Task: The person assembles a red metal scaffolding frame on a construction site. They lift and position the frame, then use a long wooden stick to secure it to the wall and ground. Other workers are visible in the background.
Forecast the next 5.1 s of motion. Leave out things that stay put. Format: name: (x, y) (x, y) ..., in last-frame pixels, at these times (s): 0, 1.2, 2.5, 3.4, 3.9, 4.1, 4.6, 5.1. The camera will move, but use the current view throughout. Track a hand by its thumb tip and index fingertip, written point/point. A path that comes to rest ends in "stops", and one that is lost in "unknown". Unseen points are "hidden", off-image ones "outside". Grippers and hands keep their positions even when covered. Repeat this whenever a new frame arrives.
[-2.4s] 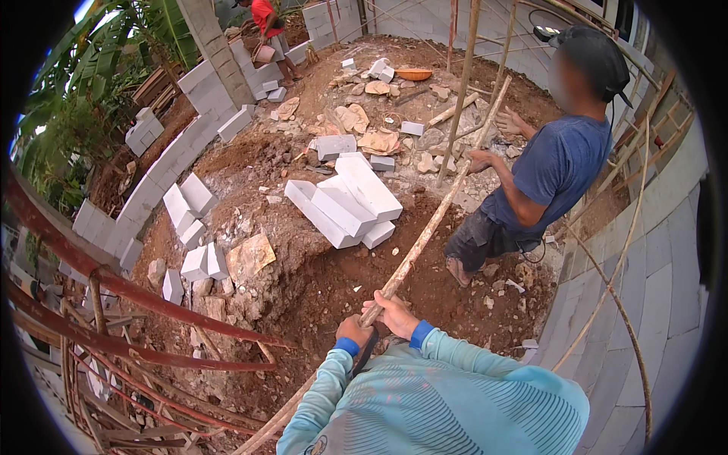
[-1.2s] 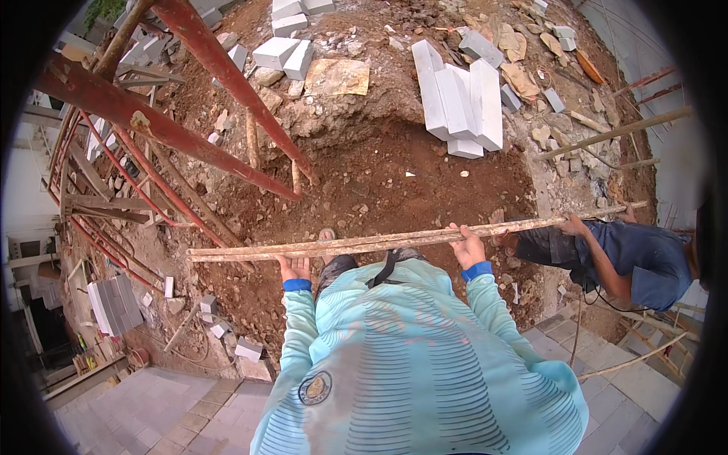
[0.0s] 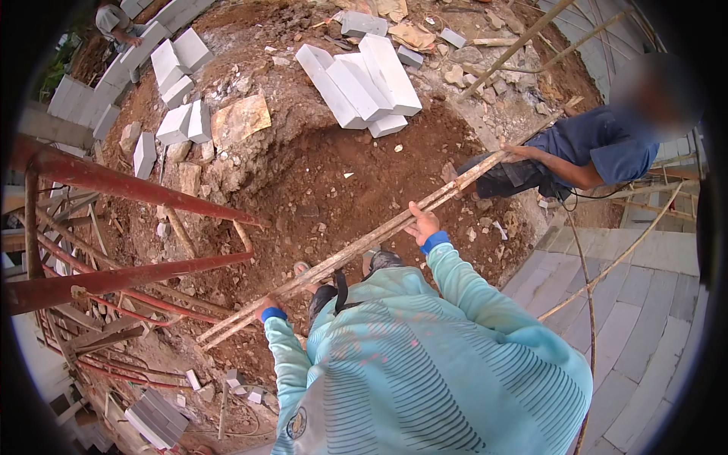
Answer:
rusty cross-brace pole: (392, 224) (340, 211) (153, 56) (127, 102) (145, 140) (126, 124) (110, 154) (102, 79)
rusty cross-brace pole: (396, 230) (392, 182) (489, 105) stops
red metal scaffolding frame: (125, 188) (125, 188) (58, 176) (37, 165) (27, 163) (27, 168) (25, 173) (28, 199)
left hand: (269, 290)/(271, 294) (254, 257)/(264, 250) (82, 237)/(79, 247) (80, 247)/(78, 254) (67, 261)/(63, 269) (71, 263)/(66, 273) (70, 265)/(61, 276) (72, 288)/(65, 297)
right hand: (412, 204)/(414, 207) (414, 162)/(427, 155) (344, 103)/(360, 94) (359, 107)/(378, 107) (351, 105)/(381, 110) (339, 96)/(365, 100) (334, 103)/(366, 107) (341, 70)/(357, 75)

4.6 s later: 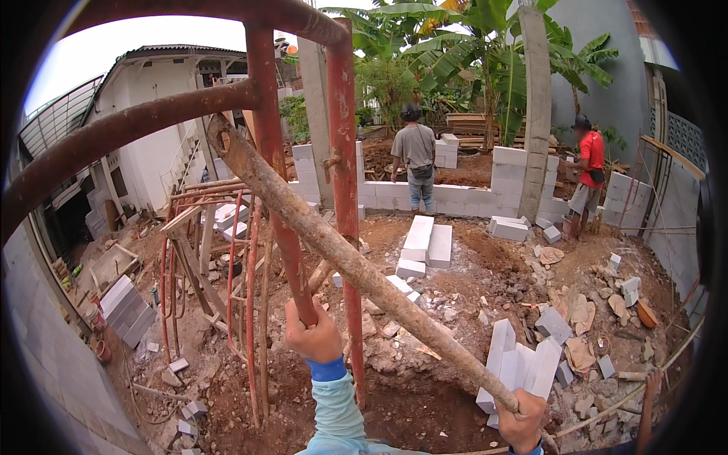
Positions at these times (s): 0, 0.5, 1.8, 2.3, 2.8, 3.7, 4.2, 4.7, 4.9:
rusty cross-brace pole: (392, 301) (422, 254) (466, 251) (423, 288) (396, 286) (418, 271) (417, 281) (421, 273) (426, 270)
red metal scaffolding frame: (346, 222) (326, 227) (321, 243) (321, 243) (315, 253) (341, 230) (342, 225) stops
left hand: (316, 301)/(307, 295) (291, 297)/(282, 291) (252, 294)/(269, 272) (316, 290)/(281, 269) (350, 318)/(342, 319) (278, 229)/(281, 213) (307, 176)/(315, 152) (327, 173)/(325, 153) (323, 172)/(322, 152)
right hand: (499, 397)/(508, 408) (515, 382)/(519, 390) (485, 304)/(492, 311) (469, 334)/(471, 332) (473, 340)/(476, 339) (479, 334)/(484, 338) (478, 337)/(483, 341) (484, 337)/(488, 340) (482, 329)/(484, 330)

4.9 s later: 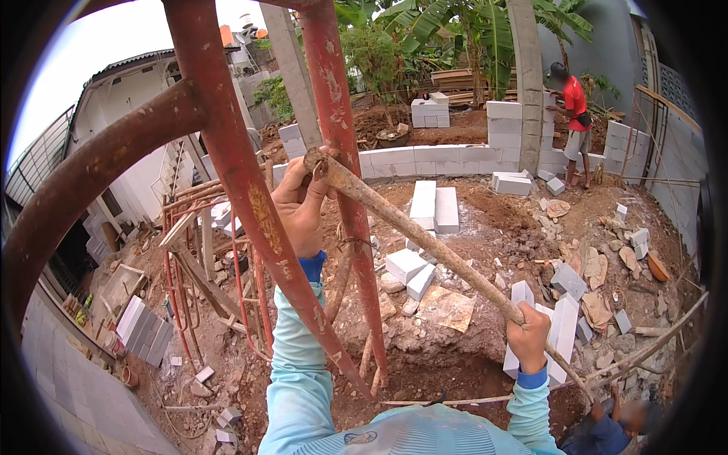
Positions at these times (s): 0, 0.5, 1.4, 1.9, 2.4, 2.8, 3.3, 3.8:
rusty cross-brace pole: (449, 258) (481, 289) (497, 292) (485, 271) (487, 292) (486, 292) (484, 302) (487, 306)
red metal scaffolding frame: (356, 233) (355, 238) (310, 244) (297, 241) (310, 253) (306, 246) (301, 245) (297, 249)
left hand: (322, 173)/(316, 147) (272, 331)/(295, 291) (335, 363)/(325, 379) (329, 361)/(318, 377) (327, 358)/(316, 373) (327, 356)/(318, 371) (319, 351)/(314, 367) (311, 347)/(310, 361)
right hand: (514, 317)/(516, 319) (499, 306)/(509, 302) (504, 292)/(512, 306) (496, 296)/(502, 297) (489, 288)/(501, 302) (485, 286)/(499, 306) (481, 287)/(490, 310) (476, 288)/(486, 307)

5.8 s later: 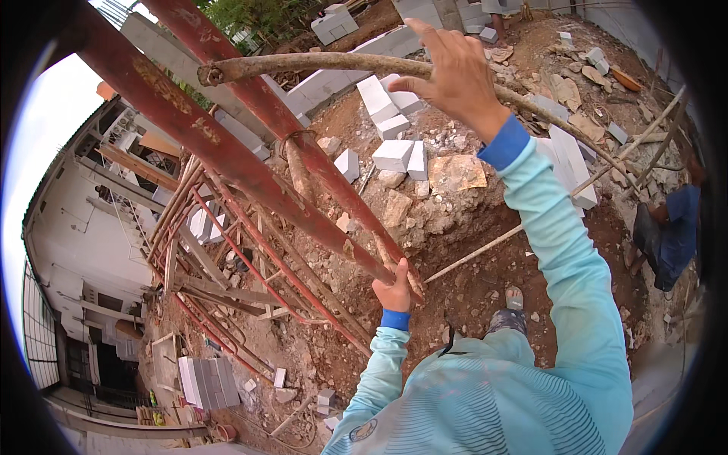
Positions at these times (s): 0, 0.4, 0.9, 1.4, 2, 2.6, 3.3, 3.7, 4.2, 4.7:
rusty cross-brace pole: (500, 93) (500, 93) (428, 64) (443, 65) (446, 73) (435, 70) (452, 62) (488, 86) (488, 86) hidden
rusty cross-brace pole: (569, 196) (569, 196) (569, 196) (569, 196) (569, 196) (569, 196) (569, 196) (569, 196) (569, 196) (514, 235)
red metal scaffolding frame: (296, 139) (287, 144) (294, 150) (292, 148) (293, 137) (293, 137) (293, 137) (293, 137) (293, 137) (385, 264)
left hand: (400, 261)/(400, 279) (396, 261)/(397, 278) (394, 258)/(396, 275) (392, 258)/(394, 278) (270, 263)/(286, 258) (185, 102)/(209, 103) (198, 148)/(219, 143) (323, 265)/(328, 260) (394, 311)/(391, 305) (407, 278)/(399, 274)
right hand: (396, 84)/(415, 39) (296, 86)/(311, 17) (212, 98)/(208, 78) (215, 99)/(214, 83) (276, 72)/(312, 72) (271, 77)/(305, 81) (269, 70)/(300, 68) (382, 107)/(385, 93) (457, 270)/(467, 263) (462, 244)/(454, 250)

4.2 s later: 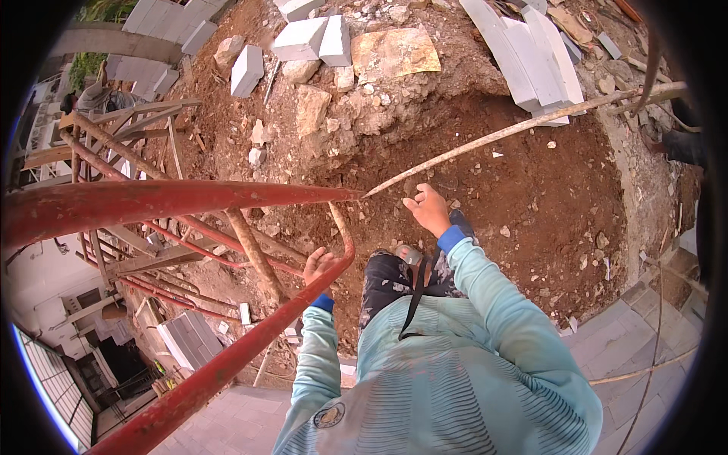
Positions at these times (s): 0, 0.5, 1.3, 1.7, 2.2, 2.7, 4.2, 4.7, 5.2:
rusty cross-brace pole: (540, 119) (472, 138) (468, 145) (466, 144) (466, 155) (465, 161) (470, 149) (464, 138) (503, 124)
red metal scaffolding frame: (193, 196) (281, 200) (294, 187) (295, 183) (299, 176) (299, 178) (305, 185) (306, 185) (333, 202)
left hand: (328, 258)/(323, 248) (341, 199)/(331, 193) (357, 204)/(363, 203) (358, 206)/(363, 208) (358, 204)/(362, 210) (359, 204)/(362, 210) (333, 186)/(349, 188) (337, 189)/(348, 185) (305, 274)/(301, 241)
right hand: (407, 197)/(421, 184) (412, 151)/(401, 159) (419, 152)/(413, 169) (418, 152)/(413, 168) (421, 161)/(418, 177) (421, 165)/(418, 181) (419, 165)/(416, 182) (415, 152)/(411, 167) (405, 160)/(403, 174)

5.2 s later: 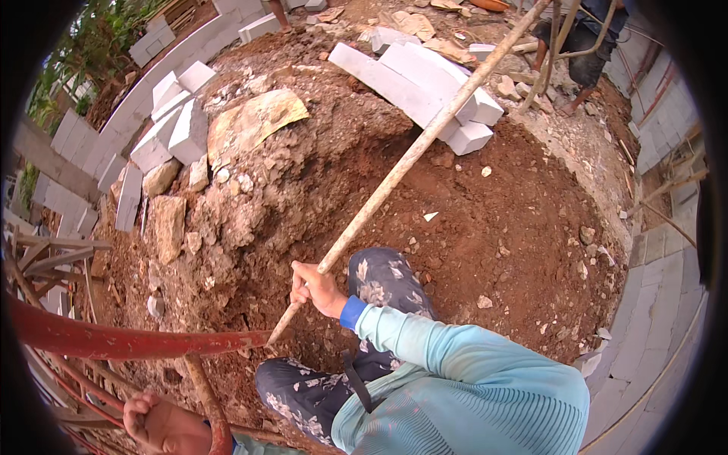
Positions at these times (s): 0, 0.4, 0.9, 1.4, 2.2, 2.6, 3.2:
rusty cross-brace pole: (415, 151) (445, 108) (459, 90) (462, 88) (462, 92) (463, 92) (476, 92)
red metal scaffolding frame: (171, 344) (145, 352) (137, 343) (125, 332) (129, 329) (131, 333) (80, 218)
left hand: outside/(129, 406) outside/(174, 410) (219, 454)/(190, 424) (222, 454)/(199, 425) outside/(206, 423) (207, 452)/(204, 426) (238, 438)/(227, 434)
right hand: (297, 262)/(300, 285) (295, 261)/(299, 282) (298, 255)/(300, 273) (301, 253)/(302, 269) (303, 253)/(303, 267) (302, 253)/(303, 268) (314, 251)/(311, 264)

